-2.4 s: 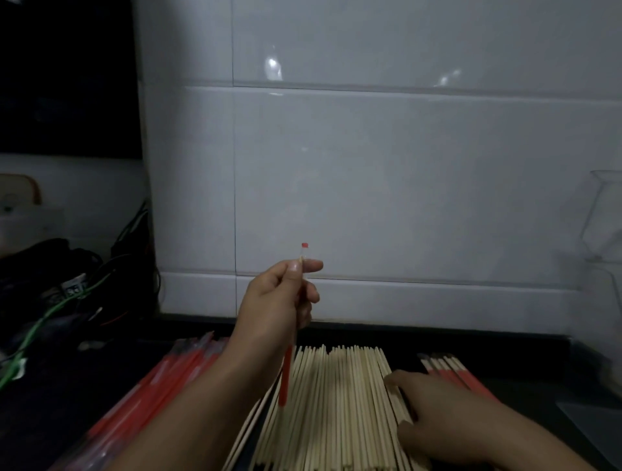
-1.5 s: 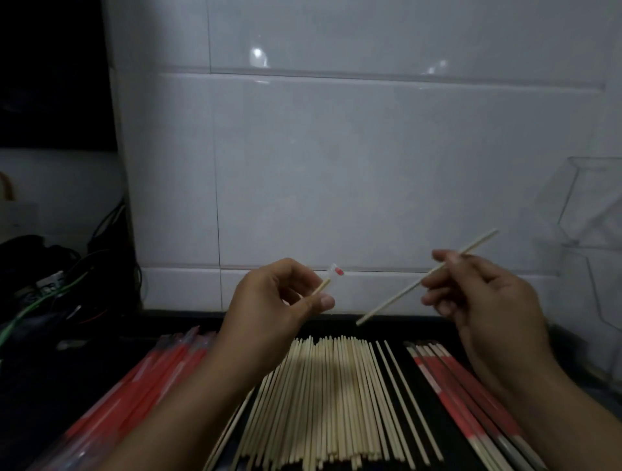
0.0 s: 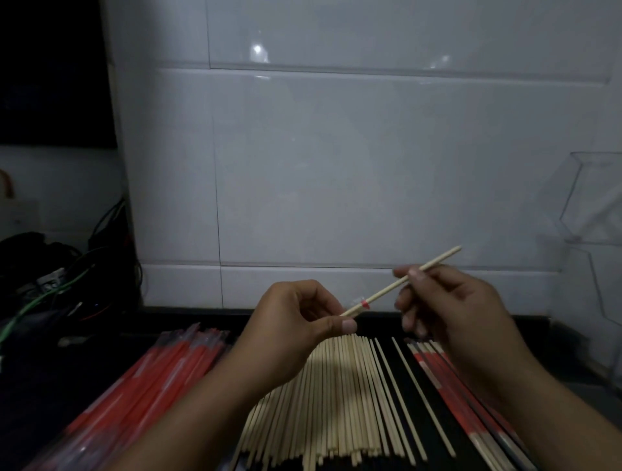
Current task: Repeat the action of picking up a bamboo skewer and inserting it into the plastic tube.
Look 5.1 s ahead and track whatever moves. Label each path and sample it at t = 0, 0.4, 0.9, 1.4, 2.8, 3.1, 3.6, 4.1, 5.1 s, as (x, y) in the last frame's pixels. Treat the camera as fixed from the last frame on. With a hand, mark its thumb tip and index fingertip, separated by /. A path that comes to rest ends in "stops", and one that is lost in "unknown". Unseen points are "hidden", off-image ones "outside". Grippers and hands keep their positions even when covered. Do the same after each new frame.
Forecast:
red and clear plastic sleeve: (352, 312) (263, 304) (276, 304) (365, 288) (319, 323) (301, 342) (326, 335) (310, 339) (310, 349)
bamboo skewer: (394, 286) (284, 216) (277, 201) (396, 231) (307, 280) (280, 306) (328, 335) (311, 339) (311, 349)
left hand: (356, 326)/(345, 320) (284, 235)/(285, 239) (289, 221)/(282, 216) (344, 270)/(352, 269) (307, 248)/(317, 251) (238, 226)/(235, 201) (293, 255)/(298, 232) (271, 243)/(272, 238) (280, 256)/(276, 247)
right hand: (412, 273)/(390, 276) (366, 318)/(356, 298) (268, 384)/(267, 360) (324, 328)/(308, 339) (319, 350)/(315, 361) (309, 369)/(304, 381) (332, 336)/(321, 354) (315, 353)/(308, 366) (308, 365)/(305, 374)

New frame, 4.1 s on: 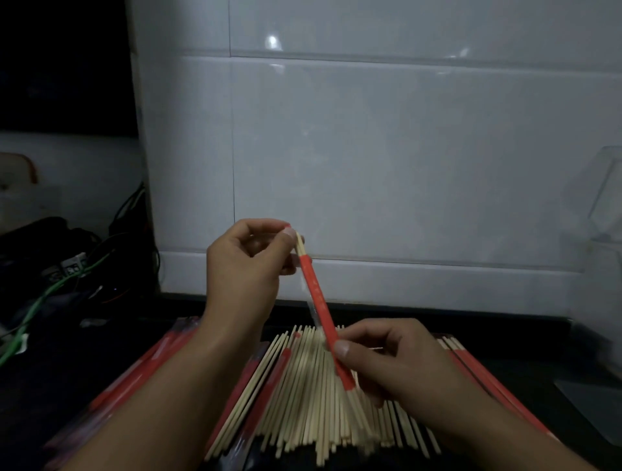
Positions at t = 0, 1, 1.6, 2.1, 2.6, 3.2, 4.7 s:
red and clear plastic sleeve: (328, 328) (328, 338) (378, 333) (481, 399) (481, 406) hidden hidden
bamboo skewer: (328, 328) (327, 338) (378, 333) (480, 399) hidden hidden hidden
red and clear plastic sleeve: (266, 393) (266, 393) (266, 393) (267, 399) (276, 368) (318, 300) (360, 313)
bamboo skewer: (435, 391) (435, 391) (435, 391) (435, 391) (435, 391) (433, 393) (481, 265)
left hand: (289, 233)/(291, 228) (298, 246)/(294, 237) (292, 239)/(282, 226) (296, 357)/(276, 346) (290, 340)/(274, 346) (317, 300)/(336, 293) (353, 314)/(356, 322)
right hand: (333, 342)/(325, 354) (325, 354)/(322, 362) (382, 344)/(377, 349) (476, 381)/(474, 381) (430, 341)/(435, 349) (419, 380)/(411, 364) (485, 250)/(460, 262)

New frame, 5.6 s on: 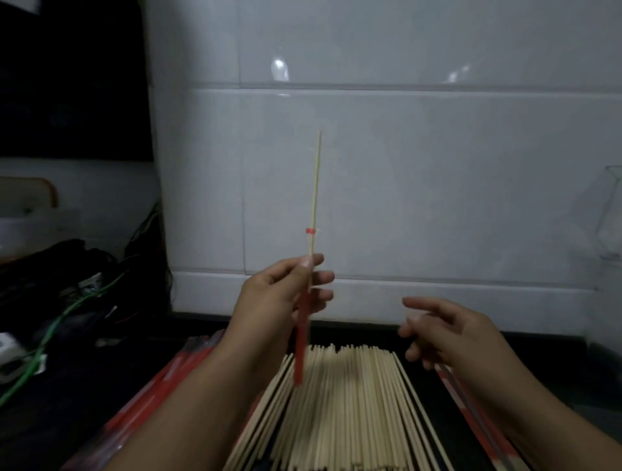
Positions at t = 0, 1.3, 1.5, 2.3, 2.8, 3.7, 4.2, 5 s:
red and clear plastic sleeve: (303, 325) (337, 348) (367, 353) (387, 332) (324, 339) (318, 338) (351, 307) (348, 301)
bamboo skewer: (313, 223) (342, 237) (350, 267) (394, 321) (323, 338) (318, 336) (349, 305) (347, 299)
bamboo skewer: (423, 410) (423, 410) (423, 410) (423, 410) (423, 410) (423, 410) (418, 418) (449, 290)
left hand: (308, 261)/(325, 259) (340, 266)/(353, 259) (356, 280)/(377, 285) (383, 327)/(388, 343) (325, 266)/(342, 266) (326, 263)/(344, 261) (357, 297)/(371, 299) (352, 293)/(362, 295)
right hand: (410, 316)/(401, 299) (351, 348)/(332, 345) (354, 340)/(340, 346) (464, 276)/(449, 253) (406, 353)/(399, 336) (442, 356)/(420, 360) (401, 406)/(392, 372) (438, 298)/(426, 284)

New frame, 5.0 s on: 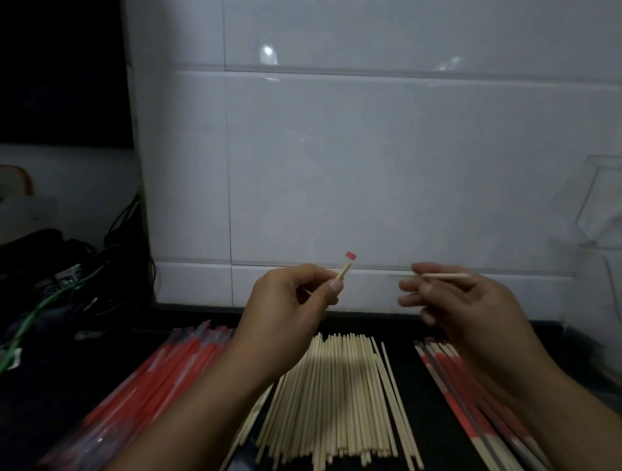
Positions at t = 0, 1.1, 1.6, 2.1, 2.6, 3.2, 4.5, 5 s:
red and clear plastic sleeve: (331, 286) (359, 322) (361, 326) (356, 323) (355, 331) (336, 354) (369, 348) (473, 403)
bamboo skewer: (331, 286) (359, 325) (361, 328) (356, 325) (355, 331) (336, 354) (369, 348) (473, 403)
bamboo skewer: (432, 276) (451, 277) (401, 298) (366, 314) (356, 328) (337, 352) (369, 348) (473, 403)
left hand: (337, 280)/(347, 282) (363, 322)/(365, 333) (367, 322)/(367, 335) (362, 320)/(362, 333) (369, 326)/(368, 338) (372, 334)/(368, 345) (388, 323)/(394, 336) (275, 315)/(265, 324)
right hand: (422, 284)/(410, 271) (480, 255)/(459, 266) (411, 286)/(395, 293) (402, 308)/(386, 279) (383, 308)/(369, 315) (399, 293)/(388, 306) (383, 298)/(364, 310) (440, 366)/(445, 366)

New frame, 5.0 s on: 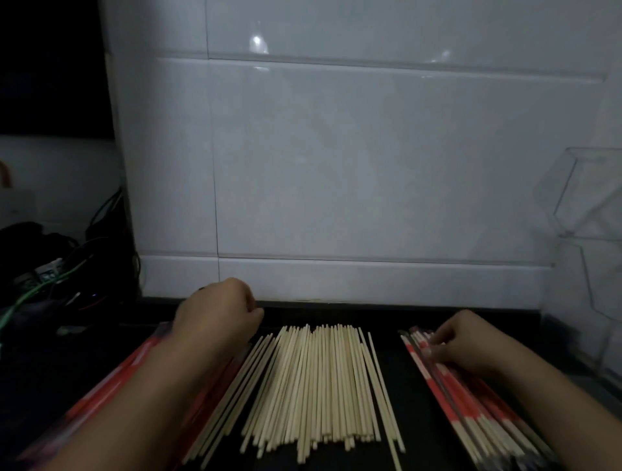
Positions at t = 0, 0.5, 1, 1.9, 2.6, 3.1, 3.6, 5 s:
red and clear plastic sleeve: hidden (210, 386) (212, 388) (313, 287) (280, 340) (303, 284) (306, 293) (328, 312)
bamboo skewer: (386, 390) (386, 390) (386, 390) (386, 390) (386, 390) (379, 394) (389, 394) (438, 266)
left hand: (262, 307)/(252, 315) (242, 334)/(220, 334) (241, 331)/(220, 328) (321, 281)/(336, 288) (317, 284)/(329, 283) (306, 267)/(330, 284) (321, 282)/(331, 288) (326, 307)/(332, 319)
right hand: (424, 354)/(429, 354) (363, 369)/(366, 352) (366, 374)/(353, 344) (371, 369)/(359, 355) (375, 373)/(364, 353) (363, 369)/(360, 350) (373, 385)/(365, 363) (467, 249)/(444, 259)

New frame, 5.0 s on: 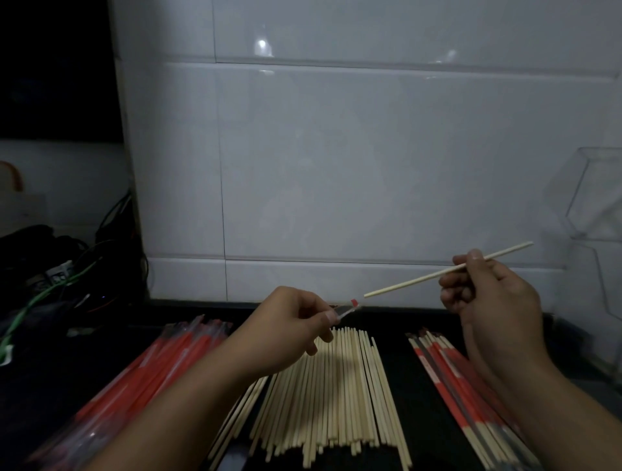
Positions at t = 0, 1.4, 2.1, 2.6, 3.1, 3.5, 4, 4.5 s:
red and clear plastic sleeve: (335, 315) (318, 341) (265, 405) (324, 315) (334, 318) (335, 314) (323, 313) (321, 292)
bamboo skewer: (448, 269) (410, 289) (410, 291) (442, 272) (424, 282) (377, 299) (325, 313) (321, 293)
left hand: (334, 310)/(340, 322) (336, 301)/(345, 319) (315, 388)/(312, 381) (331, 318)/(331, 324) (339, 321)/(333, 330) (342, 316)/(338, 325) (338, 311)/(336, 318) (324, 286)/(332, 301)
right hand: (477, 251)/(453, 262) (429, 269)/(410, 279) (430, 270)/(413, 280) (466, 253)/(448, 261) (450, 260)/(431, 268) (390, 290)/(377, 279) (361, 338)/(348, 279) (373, 399)/(360, 343)

